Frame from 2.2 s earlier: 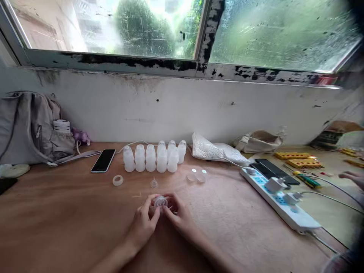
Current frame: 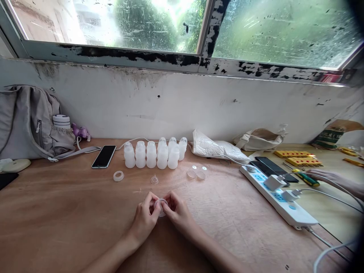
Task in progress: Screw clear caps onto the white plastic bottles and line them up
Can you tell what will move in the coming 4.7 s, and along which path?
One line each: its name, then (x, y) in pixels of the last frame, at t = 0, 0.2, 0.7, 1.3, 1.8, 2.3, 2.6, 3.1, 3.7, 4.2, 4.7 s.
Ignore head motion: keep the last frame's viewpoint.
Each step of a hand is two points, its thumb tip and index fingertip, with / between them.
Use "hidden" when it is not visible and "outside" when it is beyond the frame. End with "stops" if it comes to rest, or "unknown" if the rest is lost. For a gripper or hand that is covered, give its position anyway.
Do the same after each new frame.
screw ring with clear teat: (162, 207) (162, 206) (161, 204) (161, 204) (159, 203) (159, 201) (157, 201) (177, 186) (178, 188) (178, 183) (176, 183)
white plastic bottle: (151, 146) (151, 146) (151, 146) (151, 146) (151, 146) (151, 146) (151, 146) (151, 146) (151, 144) (156, 132) (158, 191)
left hand: (161, 202)/(160, 206) (161, 201)/(161, 204) (161, 205)/(162, 203) (161, 209)/(161, 202) (153, 206)/(156, 203) (158, 210)/(162, 193) (161, 204)/(160, 196) (154, 131)/(153, 133) (158, 147)/(153, 141) (157, 123)/(156, 119) (163, 190)/(163, 179)
right hand: (162, 202)/(163, 205) (164, 201)/(163, 204) (166, 204)/(164, 204) (166, 208)/(164, 204) (164, 212)/(161, 202) (166, 197)/(166, 198) (167, 197)/(167, 200) (183, 181)/(184, 185) (182, 179)/(184, 188) (184, 178)/(184, 186) (183, 180)/(182, 183)

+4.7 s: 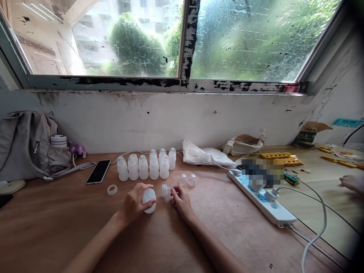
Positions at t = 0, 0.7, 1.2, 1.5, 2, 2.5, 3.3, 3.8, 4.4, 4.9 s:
screw ring with clear teat: (166, 192) (164, 191) (162, 197) (162, 198) (161, 197) (161, 199) (162, 201) (162, 195) (167, 200) (169, 200)
white plastic bottle: (149, 201) (151, 201) (149, 205) (149, 206) (147, 205) (147, 206) (148, 207) (151, 209) (158, 217) (159, 220)
left hand: (153, 199)/(153, 188) (149, 208)/(150, 194) (149, 211)/(152, 195) (149, 212)/(152, 195) (148, 211)/(151, 195) (148, 213)/(152, 196) (149, 216)/(153, 197) (151, 205)/(156, 200) (159, 215)/(165, 211) (159, 210)/(169, 217)
right hand: (172, 188)/(172, 192) (172, 189)/(172, 190) (169, 192)/(169, 195) (169, 191)/(171, 198) (169, 192)/(169, 194) (168, 192)/(172, 201) (167, 192)/(172, 201) (163, 197)/(160, 190) (164, 196)/(161, 191) (165, 197)/(162, 195)

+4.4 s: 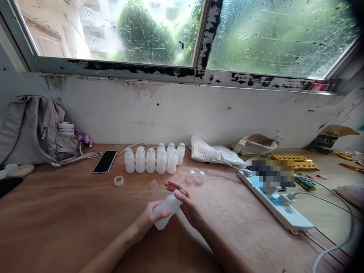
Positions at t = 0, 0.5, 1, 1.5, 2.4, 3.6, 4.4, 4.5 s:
screw ring with clear teat: (177, 196) (179, 196) (180, 197) (177, 196) (159, 193) (167, 205) (169, 216) (169, 217)
white plastic bottle: (166, 212) (168, 215) (170, 217) (167, 206) (148, 200) (151, 210) (153, 219) (153, 220)
clear dome cap: (190, 177) (190, 177) (190, 177) (190, 177) (177, 184) (174, 204) (175, 216) (175, 216)
left hand: (170, 210)/(174, 207) (169, 206)/(178, 213) (172, 214)/(179, 216) (169, 214)/(169, 194) (149, 206)/(150, 190) (152, 218)/(155, 199) (155, 229)/(159, 207) (155, 230)/(159, 208)
right hand: (175, 192)/(171, 187) (176, 193)/(172, 190) (177, 193)/(174, 192) (177, 189)/(174, 186) (182, 184)/(181, 178) (175, 189)/(170, 198) (170, 200)/(167, 215) (170, 200)/(166, 216)

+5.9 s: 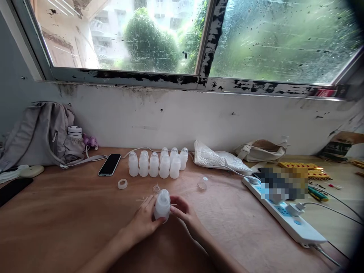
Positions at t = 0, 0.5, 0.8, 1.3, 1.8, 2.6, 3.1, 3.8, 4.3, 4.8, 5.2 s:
screw ring with clear teat: (164, 199) (164, 198) (164, 197) (158, 182) (154, 130) hidden hidden (155, 150) stops
white plastic bottle: (162, 209) (163, 211) (163, 210) (160, 197) (155, 140) (154, 156) stops
clear dome cap: (164, 195) (165, 194) (165, 194) (157, 177) (154, 126) (155, 140) (155, 148) stops
white screw ring: (122, 184) (122, 184) (122, 184) (122, 184) (122, 184) (122, 184) (122, 184) (149, 185) (160, 183) stops
clear silicone teat: (156, 187) (156, 187) (156, 187) (156, 187) (156, 187) (156, 187) (156, 187) (162, 182) (164, 183) (164, 184) (162, 185)
left hand: (164, 217)/(165, 202) (169, 198)/(168, 184) (170, 198)/(169, 188) (161, 177)/(161, 172) (158, 126)/(156, 125) (157, 149)/(157, 147) (150, 145)/(151, 141) (151, 187)/(150, 180) (162, 186)/(161, 179) (163, 188)/(164, 178) (161, 187)/(163, 181)
right hand: (172, 207)/(168, 199) (173, 205)/(169, 197) (173, 204)/(170, 196) (173, 202)/(170, 196) (175, 200)/(172, 195) (174, 201)/(172, 196) (173, 202)/(171, 197) (164, 186)/(162, 181) (168, 189)/(164, 180) (165, 183)/(163, 182) (164, 184)/(163, 182)

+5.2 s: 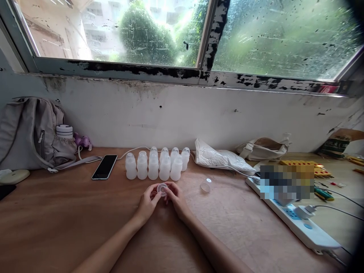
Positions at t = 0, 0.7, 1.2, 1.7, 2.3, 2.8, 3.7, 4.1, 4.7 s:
clear silicone teat: (163, 190) (160, 191) (160, 192) (161, 191) (161, 192) stops
left hand: (162, 191)/(163, 185) (161, 192)/(161, 188) (161, 193)/(161, 189) (160, 191)/(159, 189) (160, 192)/(159, 191) stops
right hand: (165, 188)/(163, 186) (166, 192)/(161, 186) (163, 194)/(159, 188) (164, 192)/(160, 187) (164, 193)/(161, 190) (162, 193)/(160, 190) (161, 190)/(160, 193) (162, 192)/(161, 191) (161, 193)/(161, 194)

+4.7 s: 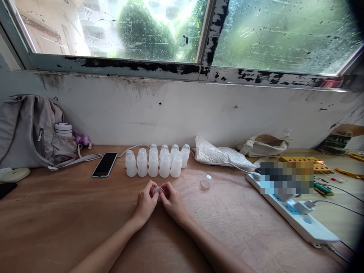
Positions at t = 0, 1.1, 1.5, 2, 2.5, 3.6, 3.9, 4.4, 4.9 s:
white screw ring: (159, 190) (157, 188) (161, 187) (160, 188) (160, 188) (168, 182) (168, 183) (169, 179) (165, 182)
clear silicone teat: (159, 190) (161, 189) (165, 188) (164, 187) (164, 187) (173, 181) (172, 182) (173, 176) (169, 179)
white plastic bottle: (142, 153) (142, 153) (142, 153) (142, 153) (141, 152) (154, 196) (154, 194) stops
left hand: (158, 190)/(159, 189) (162, 192)/(159, 185) (159, 186)/(158, 181) (146, 142)/(145, 141) (148, 154)/(144, 152) (159, 190)/(158, 181) (163, 200)/(155, 184) (161, 198)/(155, 186) (159, 197)/(156, 188)
right hand: (161, 190)/(161, 191) (165, 185)/(165, 187) (168, 182)/(167, 186) (167, 181)/(167, 186) (167, 180)/(168, 186) (176, 177)/(176, 181) (175, 177)/(176, 181) (177, 173)/(175, 176) (172, 175)/(172, 179)

